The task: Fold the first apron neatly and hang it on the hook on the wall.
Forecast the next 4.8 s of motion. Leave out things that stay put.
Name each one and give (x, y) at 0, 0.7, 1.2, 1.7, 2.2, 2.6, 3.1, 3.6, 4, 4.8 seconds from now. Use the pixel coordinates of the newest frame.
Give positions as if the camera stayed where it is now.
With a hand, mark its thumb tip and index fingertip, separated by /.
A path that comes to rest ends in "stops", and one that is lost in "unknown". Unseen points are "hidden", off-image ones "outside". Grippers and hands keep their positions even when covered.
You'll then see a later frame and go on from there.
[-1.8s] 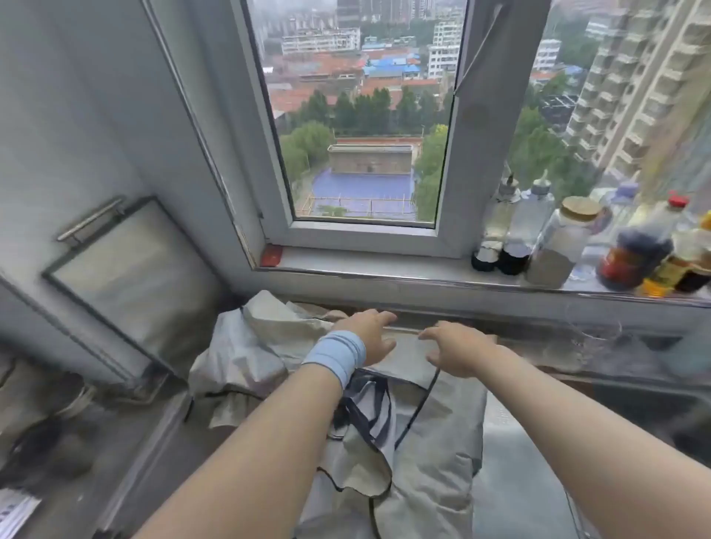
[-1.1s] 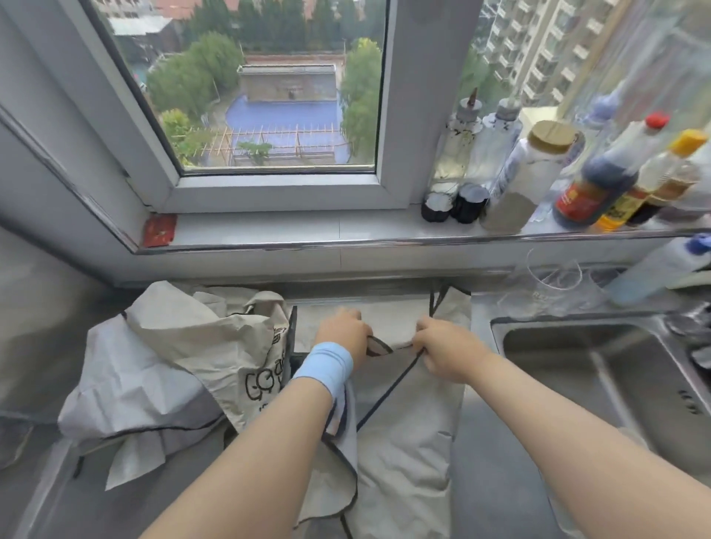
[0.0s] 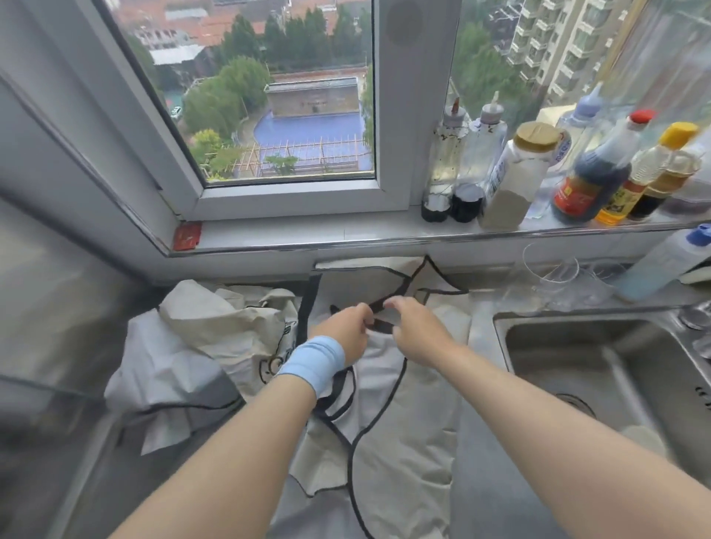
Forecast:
beige apron with black trim and straps: (383, 417) (347, 451) (329, 530) (378, 502) outside outside (332, 487) (369, 448) (372, 419) (380, 412)
left hand: (362, 330)/(370, 322) (281, 480)/(282, 475) (214, 537)/(219, 518) outside (446, 529)/outside outside (326, 513)/(324, 506) (376, 363)/(378, 338) (381, 347)/(376, 322) (331, 336)/(324, 334)
right hand: (401, 327)/(387, 303) outside/(338, 468) outside/(422, 527) outside outside outside outside/(404, 512) (431, 351)/(431, 337) (405, 330)/(415, 332) (374, 364)/(364, 337)

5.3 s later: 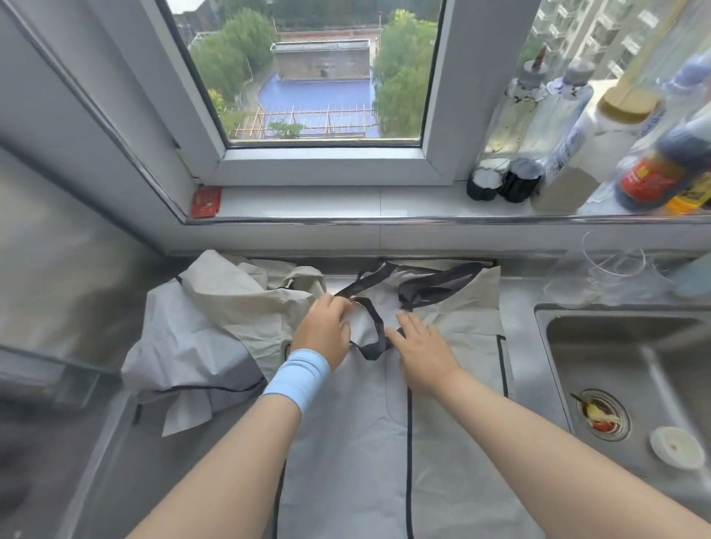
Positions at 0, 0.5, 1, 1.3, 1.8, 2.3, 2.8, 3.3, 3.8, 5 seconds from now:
beige apron with black trim and straps: (400, 417) (391, 422) (401, 445) (433, 476) (451, 493) (420, 500) (481, 522) (462, 458) (451, 450) (465, 405)
left hand: (343, 322)/(349, 315) (293, 440)/(280, 431) (319, 513)/(309, 494) (369, 523)/(355, 475) outside outside outside outside/(447, 507) (364, 349)/(378, 334) (416, 380)/(416, 356)
right hand: (411, 357)/(393, 330) (385, 466)/(370, 438) (410, 528)/(402, 497) (419, 533)/(406, 504) outside outside outside (516, 534)/(493, 494) (400, 389)/(402, 371) (461, 324)/(436, 320)

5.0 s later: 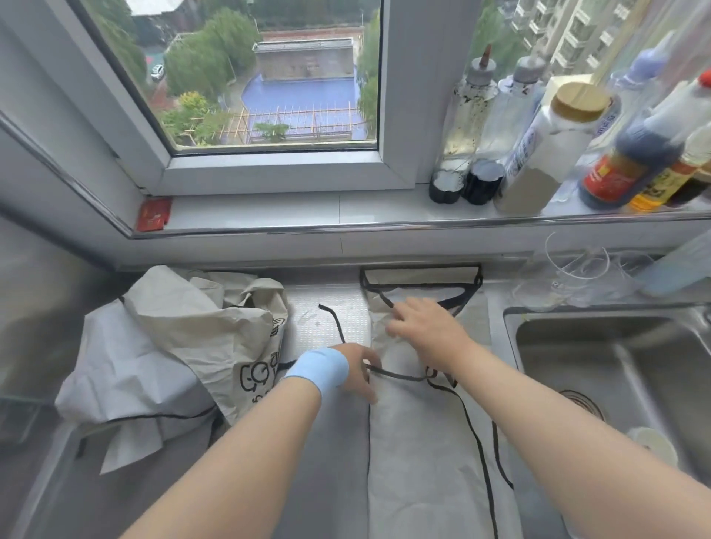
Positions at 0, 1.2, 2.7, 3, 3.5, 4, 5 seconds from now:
beige apron with black trim and straps: (428, 422) (396, 414) (350, 430) (348, 431) (349, 415) (352, 404) (345, 399)
left hand: (377, 397)/(379, 370) (343, 317)/(340, 321) (348, 371)/(355, 378) (341, 370)/(365, 369) (337, 330)/(360, 327) (344, 316)/(350, 307) (275, 238)/(270, 244)
right hand: (424, 335)/(398, 331) (418, 330)/(413, 326) (380, 368)/(384, 381) (381, 384)/(367, 373) (398, 321)/(388, 309) (391, 285)/(390, 275) (401, 239)/(393, 248)

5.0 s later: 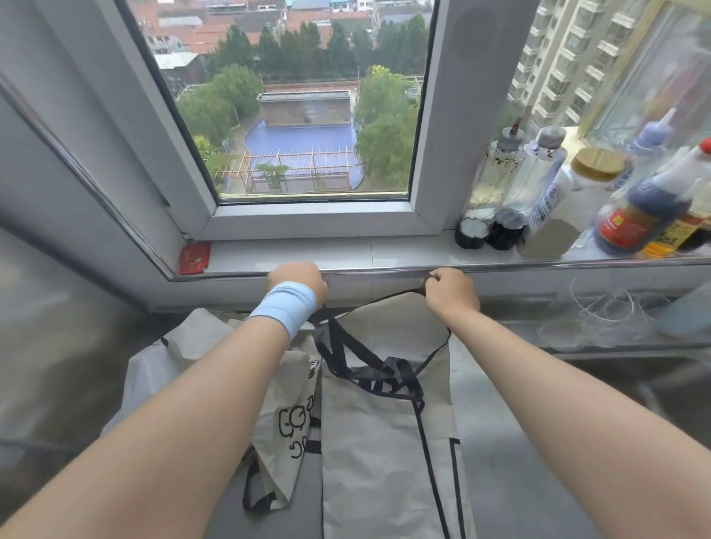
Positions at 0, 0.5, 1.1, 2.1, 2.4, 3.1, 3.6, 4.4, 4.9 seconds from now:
beige apron with black trim and straps: (389, 445) (387, 440) (384, 442) (382, 438) (381, 443) (381, 446) (383, 453) (396, 499) outside
left hand: (317, 282)/(310, 287) (344, 253)/(354, 208) (301, 289)/(316, 276) (367, 335)/(382, 327) (338, 348)/(356, 352) (319, 286)/(324, 282) (345, 374)/(360, 377) (362, 504)/(348, 448) outside
right hand: (436, 283)/(428, 291) (422, 276)/(428, 263) (342, 278)/(345, 282) (402, 282)/(392, 274) (375, 342)/(364, 348) (371, 284)/(365, 294) (379, 343)/(364, 325) outside/(402, 495) outside

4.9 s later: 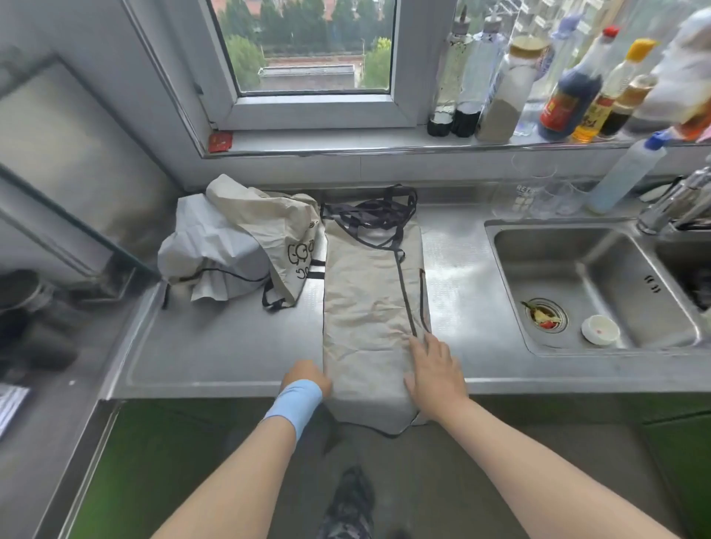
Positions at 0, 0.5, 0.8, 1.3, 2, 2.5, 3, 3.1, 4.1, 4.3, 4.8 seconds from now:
beige apron with black trim and straps: (372, 311) (376, 317) (377, 337) (374, 298) (372, 268) (377, 271) (378, 308) (376, 303) (373, 267) (373, 261) (376, 273)
left hand: (321, 381)/(318, 390) (348, 411)/(332, 409) (345, 415)/(335, 402) (305, 367)/(332, 335) (359, 326)/(362, 302) (350, 334)/(365, 331) (357, 269)/(368, 269) (350, 243)/(363, 236) (323, 173)/(328, 165) (321, 179)/(331, 160) (348, 202)/(352, 200)
right hand: (408, 373)/(411, 335) (406, 403)/(422, 410) (421, 402)/(436, 392) (442, 342)/(430, 325) (410, 339)/(389, 301) (408, 327)/(397, 329) (402, 265)/(393, 261) (398, 247)/(393, 236) (386, 171)/(389, 161) (397, 180)/(398, 162) (400, 183)/(408, 169)

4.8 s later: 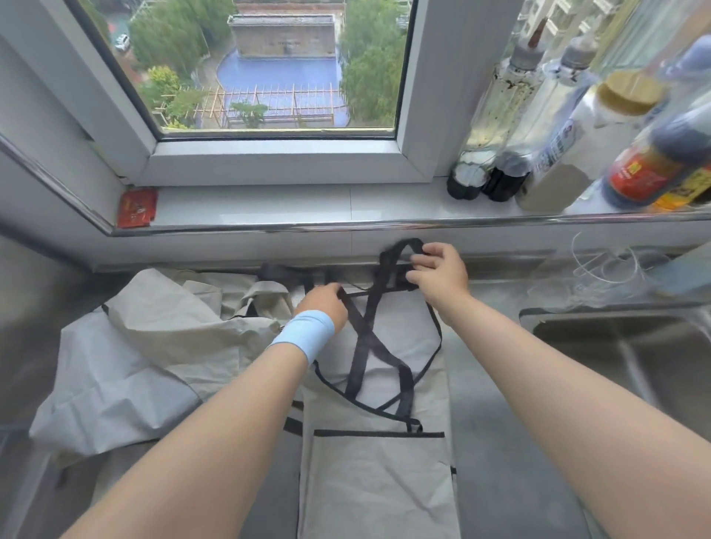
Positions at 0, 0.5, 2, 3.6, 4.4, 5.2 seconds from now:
beige apron with black trim and straps: (378, 422) (376, 440) outside (371, 454) (363, 440) (385, 436)
left hand: (335, 301)/(339, 288) (363, 402)/(369, 408) outside (277, 461)/(286, 446) (273, 426)/(280, 415) (346, 412)/(334, 405)
right hand: (410, 276)/(422, 254) (407, 422)/(401, 430) outside (298, 407)/(291, 409) (364, 388)/(337, 368) (448, 405)/(447, 405)

